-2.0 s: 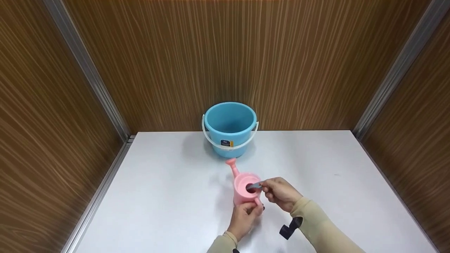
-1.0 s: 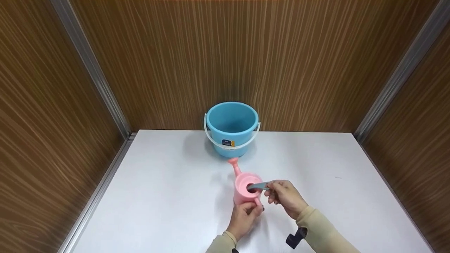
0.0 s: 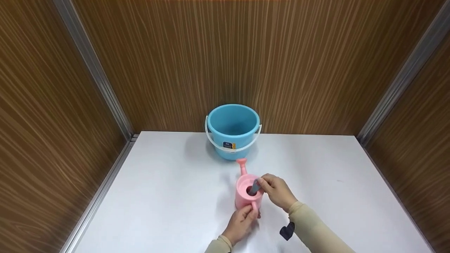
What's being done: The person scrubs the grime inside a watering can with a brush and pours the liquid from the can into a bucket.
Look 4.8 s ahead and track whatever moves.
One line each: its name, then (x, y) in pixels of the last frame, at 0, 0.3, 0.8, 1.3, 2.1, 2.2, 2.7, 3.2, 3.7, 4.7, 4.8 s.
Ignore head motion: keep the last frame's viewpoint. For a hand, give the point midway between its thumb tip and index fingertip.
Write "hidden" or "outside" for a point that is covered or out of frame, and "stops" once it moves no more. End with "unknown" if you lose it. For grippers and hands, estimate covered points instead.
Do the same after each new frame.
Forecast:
gray-blue scrub brush: (255, 188) (256, 188) (257, 184) (252, 186) (254, 184) (255, 182) (256, 176) (252, 182) stops
left hand: (262, 208) (261, 210) (253, 210) (247, 208) (247, 204) (246, 203) (247, 199) (247, 197) (247, 196) (243, 193) (243, 193)
right hand: (261, 180) (263, 178) (265, 172) (257, 178) (259, 175) (262, 172) (263, 165) (255, 175) stops

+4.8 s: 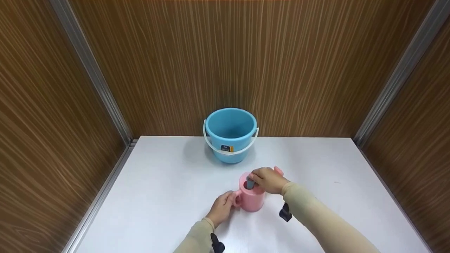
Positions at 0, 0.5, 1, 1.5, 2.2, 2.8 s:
right hand: (253, 177) (254, 177) (253, 175) (253, 174) (256, 177) (255, 168)

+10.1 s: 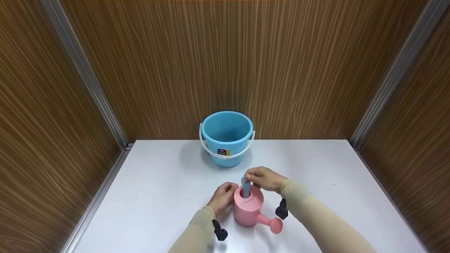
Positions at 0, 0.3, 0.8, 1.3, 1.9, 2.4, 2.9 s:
gray-blue scrub brush: (246, 188) (246, 192) (248, 192) (251, 188) (252, 192) (254, 192) (257, 191)
left hand: (242, 184) (241, 184) (241, 186) (236, 192) (239, 200) (241, 204) (239, 205)
right hand: (248, 179) (249, 186) (251, 184) (256, 179) (257, 185) (259, 185) (264, 181)

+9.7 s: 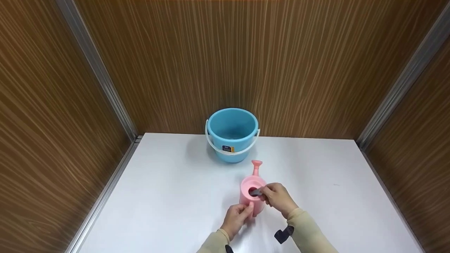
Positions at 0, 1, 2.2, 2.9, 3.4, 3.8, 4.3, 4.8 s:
right hand: (264, 191) (272, 190) (276, 193) (264, 193) (275, 192) (275, 186) (263, 186) (266, 182)

